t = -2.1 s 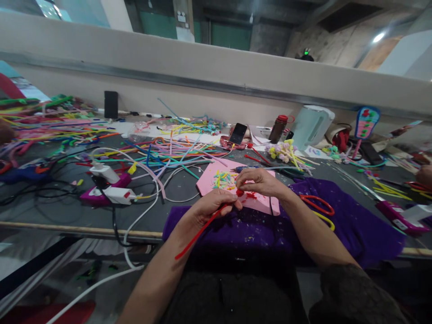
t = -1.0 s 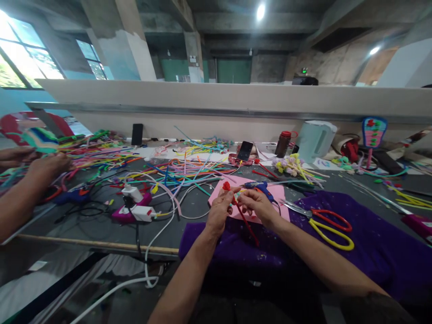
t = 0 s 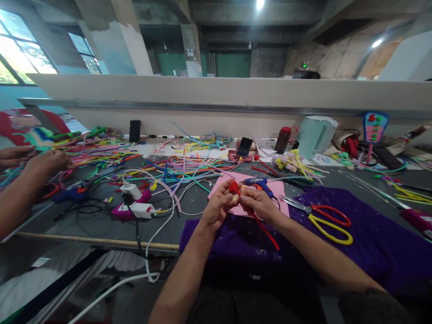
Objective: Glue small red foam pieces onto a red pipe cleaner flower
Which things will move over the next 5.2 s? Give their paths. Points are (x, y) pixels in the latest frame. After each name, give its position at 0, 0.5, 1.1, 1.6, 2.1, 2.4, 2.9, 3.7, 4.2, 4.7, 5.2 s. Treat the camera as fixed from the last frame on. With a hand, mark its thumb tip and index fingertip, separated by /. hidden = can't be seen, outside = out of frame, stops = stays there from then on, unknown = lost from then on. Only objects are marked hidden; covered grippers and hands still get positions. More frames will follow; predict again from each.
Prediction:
red pipe cleaner flower: (255, 215) (256, 219) (257, 218) (256, 214) (257, 213) (257, 214) (257, 214) (240, 200) (230, 212) (235, 214) (238, 216)
left hand: (235, 196)/(234, 182) (235, 201)/(234, 185) (231, 196)/(233, 184) (234, 192)/(235, 190) (234, 192)/(234, 192) (234, 192)/(233, 191) (233, 191)/(235, 190) (229, 188)/(227, 189) (225, 186)/(226, 187) (234, 191)/(236, 192) (237, 194)/(238, 195)
right hand: (241, 198)/(241, 206) (241, 204)/(240, 210) (243, 202)/(243, 209) (243, 198)/(244, 205) (242, 199)/(245, 207) (242, 199)/(245, 207) (243, 197)/(245, 205) (244, 207)/(248, 213) (262, 188)/(262, 193) (254, 192)/(256, 192) (259, 189)/(257, 190)

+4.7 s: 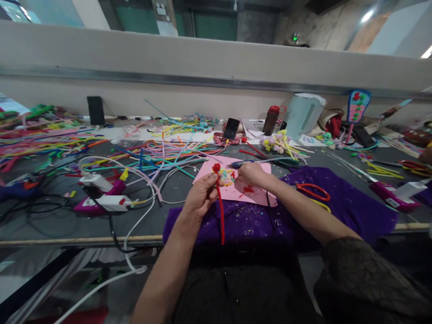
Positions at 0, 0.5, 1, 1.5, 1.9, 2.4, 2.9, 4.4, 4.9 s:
red pipe cleaner flower: (220, 200) (223, 202) (226, 203) stops
left hand: (218, 176)/(220, 177) (222, 180)/(223, 180) (223, 180)/(224, 181) (226, 181)/(226, 184) (226, 182)/(226, 186) (225, 181)/(226, 187) (225, 180)/(226, 185) (226, 181)/(225, 186) (226, 181)/(227, 191)
right hand: (241, 176)/(242, 176) (245, 173)/(243, 174) (236, 175)/(235, 173) (230, 173)/(231, 175) (228, 176)/(229, 178) (232, 173)/(232, 177) (228, 178)/(228, 178) (229, 183)/(230, 187) (229, 182)/(233, 188)

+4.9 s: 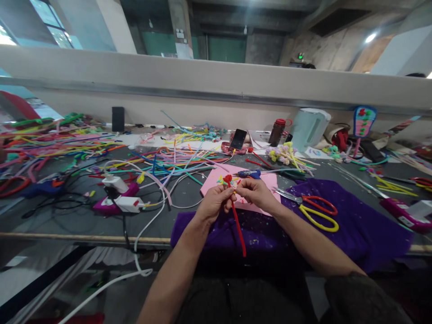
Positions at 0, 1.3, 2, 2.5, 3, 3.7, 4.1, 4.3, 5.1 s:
blue hot glue gun: (253, 175) (253, 175) (253, 175) (253, 175) (253, 175) (253, 175) (253, 173) (254, 173) (270, 155)
left hand: (235, 189)/(235, 198) (235, 189)/(236, 200) (236, 190)/(235, 200) (236, 190)/(236, 198) (235, 189)/(235, 199) (235, 189)/(233, 196) (235, 189)/(233, 195) (231, 186)/(230, 193) (227, 183)/(227, 190)
right hand: (237, 190)/(241, 195) (236, 192)/(237, 194) (239, 188)/(242, 195) (241, 184)/(239, 192) (240, 190)/(240, 193) (269, 163)/(267, 169) (254, 182)/(260, 182) (256, 181)/(261, 183) (266, 166)/(267, 165)

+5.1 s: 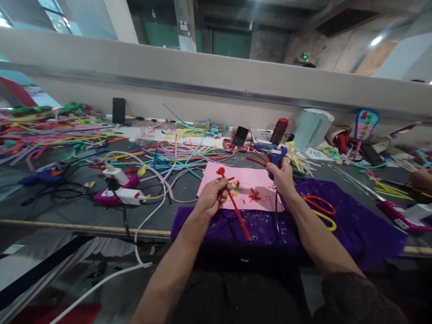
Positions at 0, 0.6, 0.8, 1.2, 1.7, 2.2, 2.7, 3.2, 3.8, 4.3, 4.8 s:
blue hot glue gun: (273, 153) (258, 171) (256, 177) (253, 179) (252, 179) (252, 180) (252, 180) (255, 176) (258, 174) (257, 174) (260, 169)
right hand: (268, 164)/(269, 163) (253, 184)/(250, 183) (251, 189)/(250, 189) (249, 190)/(249, 188) (248, 190)/(247, 185) (248, 190)/(247, 184) (249, 191)/(248, 187) (252, 189)/(254, 195) (254, 185)/(257, 194) (253, 186)/(258, 196) (259, 178)/(254, 178)

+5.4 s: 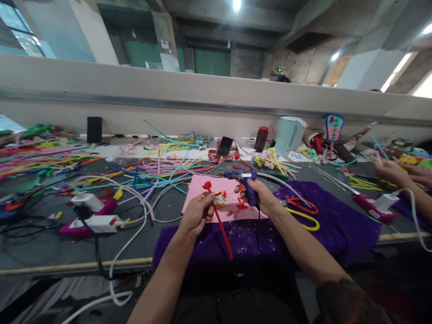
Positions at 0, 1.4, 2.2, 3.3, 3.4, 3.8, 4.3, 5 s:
red pipe cleaner flower: (219, 218) (218, 219) (218, 217) (218, 224) (218, 225) stops
blue hot glue gun: (246, 178) (247, 175) (244, 182) (244, 180) (243, 181) (242, 190) (241, 194) (240, 194)
left hand: (216, 194)/(214, 202) (214, 195)/(214, 200) (212, 195)/(211, 198) (212, 199)/(214, 198) (212, 199)/(214, 199) (210, 202)/(212, 203) stops
right hand: (247, 181)/(240, 184) (244, 190)/(242, 184) (244, 196)/(239, 192) (243, 196)/(238, 197) (243, 197)/(238, 197) (240, 205)/(235, 204) (238, 210)/(236, 210) (239, 210)/(243, 219)

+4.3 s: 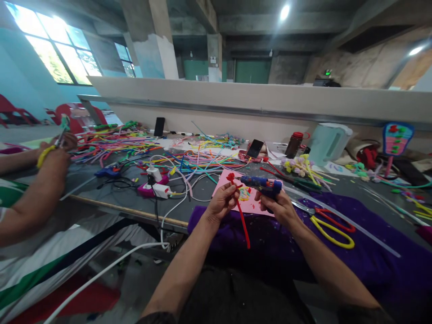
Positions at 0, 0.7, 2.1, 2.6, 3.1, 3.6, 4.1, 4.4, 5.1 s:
right hand: (261, 197)/(259, 198) (262, 198)/(264, 207) (261, 198)/(264, 204) (261, 198)/(263, 203) (262, 198)/(264, 204) (262, 198)/(263, 203) stops

